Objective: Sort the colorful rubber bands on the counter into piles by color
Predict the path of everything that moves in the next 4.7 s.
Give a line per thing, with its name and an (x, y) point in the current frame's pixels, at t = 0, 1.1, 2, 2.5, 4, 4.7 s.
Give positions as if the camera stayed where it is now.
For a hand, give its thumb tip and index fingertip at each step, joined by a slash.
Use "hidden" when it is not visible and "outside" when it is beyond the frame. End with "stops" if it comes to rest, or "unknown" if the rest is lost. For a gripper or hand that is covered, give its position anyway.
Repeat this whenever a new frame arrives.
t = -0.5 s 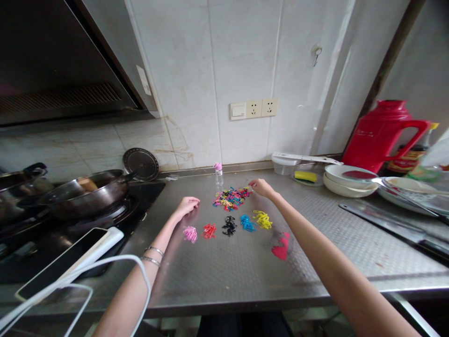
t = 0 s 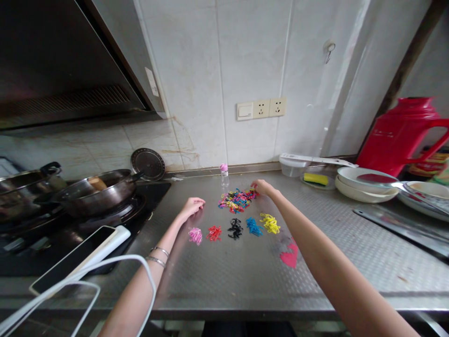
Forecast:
yellow rubber band: (252, 187) (264, 207) hidden hidden hidden hidden
pink rubber band: hidden hidden (221, 205) (221, 203) (198, 213) (207, 220)
left hand: (204, 203)/(205, 203) (203, 203)/(206, 203) (217, 203)/(218, 202) (220, 202)/(221, 203) (198, 212)/(198, 213) (206, 221)/(205, 219)
right hand: (257, 190)/(251, 187) (272, 207)/(263, 208) (277, 210)/(271, 208) (277, 209)/(270, 210) (264, 206)/(257, 206) (246, 210)/(240, 211)

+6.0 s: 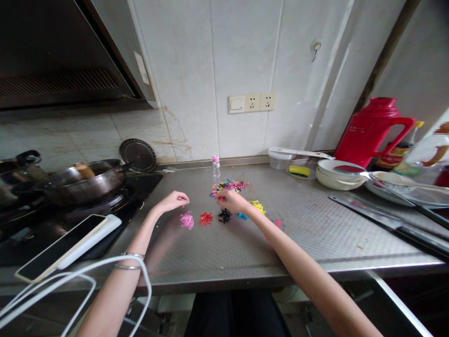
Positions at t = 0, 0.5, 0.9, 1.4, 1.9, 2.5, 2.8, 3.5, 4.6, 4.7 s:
red rubber band: hidden hidden (221, 197) (212, 197) (203, 212) hidden hidden hidden hidden hidden
red rubber band: hidden hidden hidden hidden (238, 192) (243, 187) (242, 187) (205, 210) hidden hidden
left hand: (190, 203)/(189, 204) (215, 198)/(216, 198) (221, 199)/(222, 200) (211, 199)/(212, 202) (202, 213)/(203, 213) (203, 204)/(203, 206) (204, 201)/(204, 203) (202, 198)/(204, 197) (206, 196)/(207, 196) (206, 196)/(206, 196)
right hand: (219, 202)/(215, 201) (245, 189)/(240, 188) (248, 189)/(242, 189) (246, 191)/(240, 190) (241, 194)/(236, 193) (243, 190)/(239, 189) (242, 190)/(239, 188) (209, 213)/(204, 211) (239, 187)/(235, 187) (239, 188)/(236, 187)

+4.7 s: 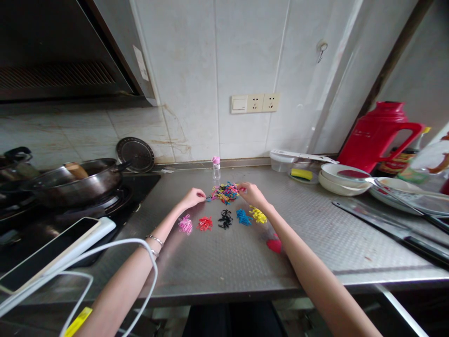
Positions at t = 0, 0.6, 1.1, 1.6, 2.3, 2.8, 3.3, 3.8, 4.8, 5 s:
black rubber band: hidden (213, 197) (225, 213) hidden hidden hidden hidden hidden hidden hidden
black rubber band: hidden hidden hidden (233, 200) (226, 206) hidden hidden hidden hidden hidden
blue rubber band: (208, 200) hidden hidden hidden (208, 200) (207, 200) (227, 201) (241, 211) hidden hidden
left hand: (205, 199)/(206, 199) (213, 199)/(213, 200) (224, 214)/(226, 216) (219, 201)/(220, 202) (205, 200)/(207, 200) (206, 200)/(207, 202) (226, 201)/(227, 203) (239, 212)/(241, 213) (208, 192)/(210, 193) (208, 192)/(209, 193)
right hand: (240, 191)/(237, 190) (242, 192)/(238, 191) (242, 198)/(235, 198) (235, 201)/(233, 200) (231, 205)/(228, 208) (235, 200)/(232, 201) (248, 193)/(243, 193) (249, 194)/(244, 194) (244, 192)/(244, 194) (247, 191)/(247, 192)

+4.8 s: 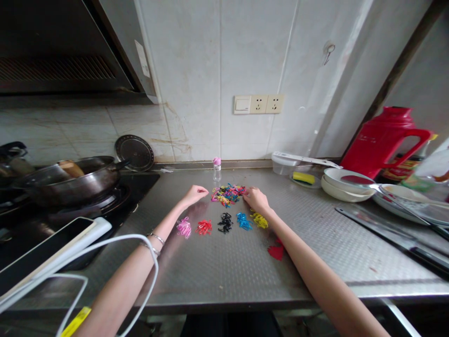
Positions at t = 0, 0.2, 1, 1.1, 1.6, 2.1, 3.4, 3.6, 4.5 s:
black rubber band: (243, 197) (247, 194) (231, 207) hidden hidden hidden hidden hidden hidden
pink rubber band: hidden hidden (213, 200) (212, 200) (213, 199) (210, 200) (187, 208) hidden hidden
red rubber band: hidden hidden hidden hidden hidden hidden (236, 199) (239, 198) (209, 215)
left hand: (208, 194)/(210, 195) (208, 194)/(209, 195) (210, 201)/(212, 201) (211, 202)/(212, 202) (212, 201)/(212, 203) (210, 200)/(210, 202) (190, 206)/(190, 207) (190, 206)/(190, 207) (194, 206)/(194, 206)
right hand: (245, 195)/(245, 196) (248, 194)/(248, 194) (234, 207)/(231, 209) (237, 204)/(234, 206) (245, 201)/(242, 203) (247, 200)/(244, 201) (238, 202)/(237, 203) (242, 201)/(241, 202) (212, 217)/(209, 218)

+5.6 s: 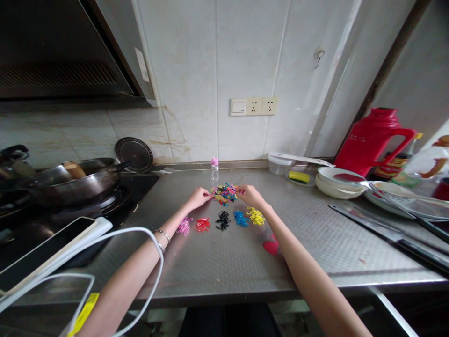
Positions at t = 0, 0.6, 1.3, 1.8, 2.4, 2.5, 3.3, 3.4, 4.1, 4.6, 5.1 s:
pink rubber band: (212, 196) (208, 191) (184, 216) hidden hidden hidden hidden hidden hidden hidden hidden
pink rubber band: hidden hidden hidden (230, 200) (230, 200) (230, 197) (190, 213) (185, 218) hidden hidden hidden
left hand: (213, 197)/(212, 199) (208, 191)/(209, 193) (184, 215)/(183, 218) (183, 214)/(181, 216) (185, 207)/(183, 211) (185, 207)/(183, 211) (188, 203)/(187, 207) (188, 203)/(187, 207) (198, 201)/(199, 202) (208, 199)/(209, 200) (205, 200)/(205, 201)
right hand: (238, 193)/(235, 195) (237, 194)/(235, 195) (233, 202)/(230, 202) (231, 202)/(230, 201) (231, 201)/(232, 201) (231, 200)/(232, 200) (192, 217)/(191, 217) (188, 220)/(188, 221) (262, 195)/(261, 197) (259, 197)/(258, 198) (259, 197)/(257, 198)

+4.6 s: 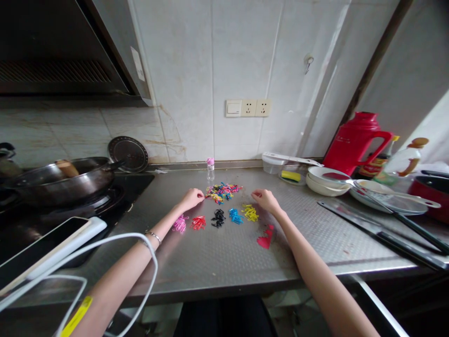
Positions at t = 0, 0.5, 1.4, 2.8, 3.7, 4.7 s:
red rubber band: (206, 197) (201, 197) (201, 209) hidden hidden hidden
blue rubber band: hidden hidden hidden (238, 191) (237, 203) hidden
red rubber band: hidden hidden hidden hidden (217, 198) (200, 212)
left hand: (203, 198)/(204, 199) (201, 198)/(201, 200) (202, 209)/(201, 211) (202, 202)/(202, 204) (214, 200)/(219, 201) (198, 211)/(199, 213)
right hand: (253, 195)/(252, 197) (253, 196)/(252, 197) (238, 195)/(233, 193) (240, 192)/(237, 194) (242, 204)/(238, 207) (232, 201)/(228, 203)

